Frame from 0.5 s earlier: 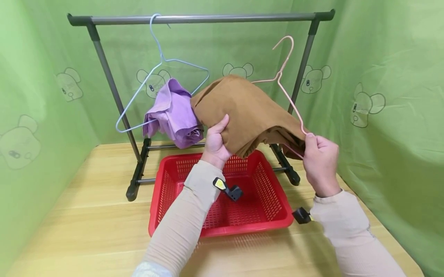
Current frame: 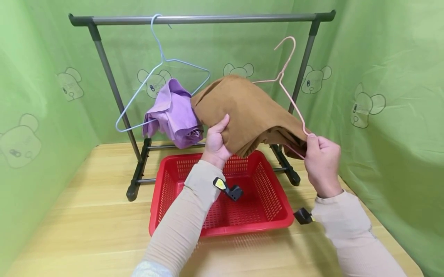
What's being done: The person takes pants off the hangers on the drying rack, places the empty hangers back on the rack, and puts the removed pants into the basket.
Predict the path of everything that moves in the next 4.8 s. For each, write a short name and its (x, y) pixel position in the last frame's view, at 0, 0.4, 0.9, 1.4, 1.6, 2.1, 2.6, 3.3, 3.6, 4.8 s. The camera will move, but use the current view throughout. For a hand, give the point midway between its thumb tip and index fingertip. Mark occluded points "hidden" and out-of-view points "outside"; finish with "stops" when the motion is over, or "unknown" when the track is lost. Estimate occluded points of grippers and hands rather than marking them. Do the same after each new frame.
pink hanger: (280, 78) (282, 79) (282, 78) (285, 79) (285, 78) (283, 78) (285, 77) (288, 80) (305, 82) (302, 81)
left hand: (243, 115) (241, 114) (241, 113) (240, 113) (238, 112) (235, 111) (235, 110) (233, 110) (228, 107) (229, 113)
right hand: (316, 143) (316, 143) (320, 143) (321, 146) (324, 147) (322, 147) (323, 146) (326, 146) (334, 147) (333, 146)

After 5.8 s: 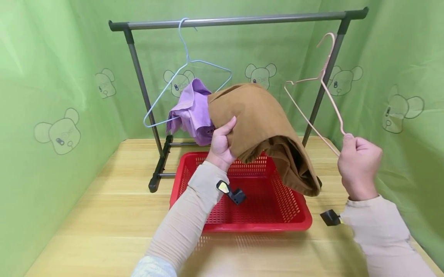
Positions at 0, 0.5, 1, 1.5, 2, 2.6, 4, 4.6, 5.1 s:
brown pants: (261, 127) (261, 130) (263, 133) (265, 138) (266, 143) (268, 147) (270, 159) (269, 161) (267, 163)
left hand: (249, 118) (249, 121) (250, 124) (252, 127) (254, 130) (256, 134) (261, 144) (261, 147) (258, 149)
right hand: (356, 146) (356, 144) (354, 142) (355, 141) (357, 140) (357, 137) (355, 136) (353, 135) (351, 134)

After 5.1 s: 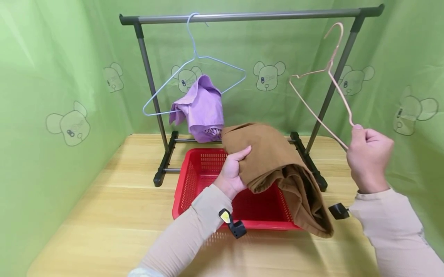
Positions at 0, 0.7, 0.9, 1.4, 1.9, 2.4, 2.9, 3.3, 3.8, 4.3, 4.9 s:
brown pants: (273, 162) (271, 163) (269, 164) (268, 165) (267, 166) (264, 167) (262, 169) (260, 170) (256, 171) (255, 173) (254, 176)
left hand: (265, 148) (261, 150) (260, 150) (257, 152) (254, 154) (252, 155) (249, 155) (247, 156) (240, 154) (243, 157) (240, 160)

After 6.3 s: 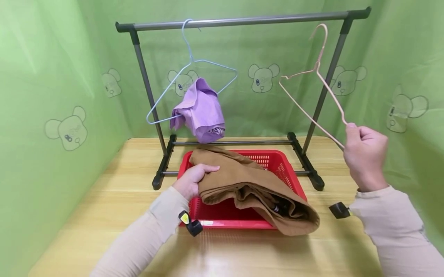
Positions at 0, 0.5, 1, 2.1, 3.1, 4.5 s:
brown pants: (246, 182) (245, 184) (244, 187) (243, 191) stops
left hand: (233, 170) (230, 171) (227, 173) (225, 167) (228, 186) (228, 196)

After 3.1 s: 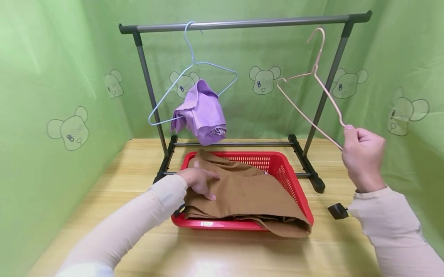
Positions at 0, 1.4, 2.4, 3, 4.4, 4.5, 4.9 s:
pink hanger: (314, 72) (312, 70) (313, 57) (314, 53) (311, 48) (310, 50) (309, 53)
left hand: (229, 187) (229, 198) (228, 193) (226, 175) (197, 152) (197, 154) (196, 161)
right hand: (353, 135) (350, 133) (350, 122) (351, 118) (347, 110) stops

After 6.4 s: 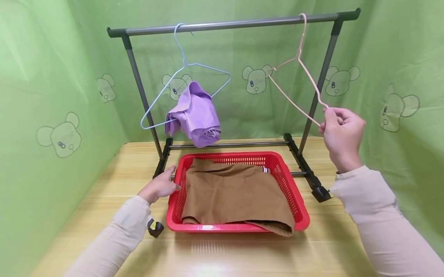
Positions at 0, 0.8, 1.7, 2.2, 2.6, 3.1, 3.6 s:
right hand: (333, 109) (337, 113) (336, 129) (313, 149) (305, 158) (299, 165) (296, 168)

